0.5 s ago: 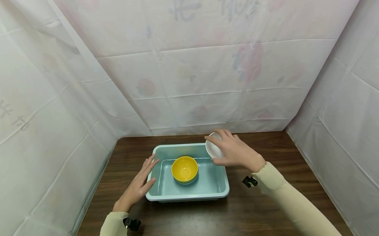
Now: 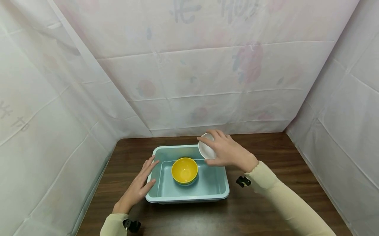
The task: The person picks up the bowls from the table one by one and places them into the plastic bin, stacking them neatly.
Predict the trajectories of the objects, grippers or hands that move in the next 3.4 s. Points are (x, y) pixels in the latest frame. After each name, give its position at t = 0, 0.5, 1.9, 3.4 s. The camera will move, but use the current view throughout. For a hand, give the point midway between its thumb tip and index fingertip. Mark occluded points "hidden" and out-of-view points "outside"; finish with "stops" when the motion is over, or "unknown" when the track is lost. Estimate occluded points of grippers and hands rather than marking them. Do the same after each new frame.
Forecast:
white bowl: (210, 147) (205, 147) (193, 154) (184, 165)
right hand: (197, 150) (192, 150) (179, 159) (170, 170)

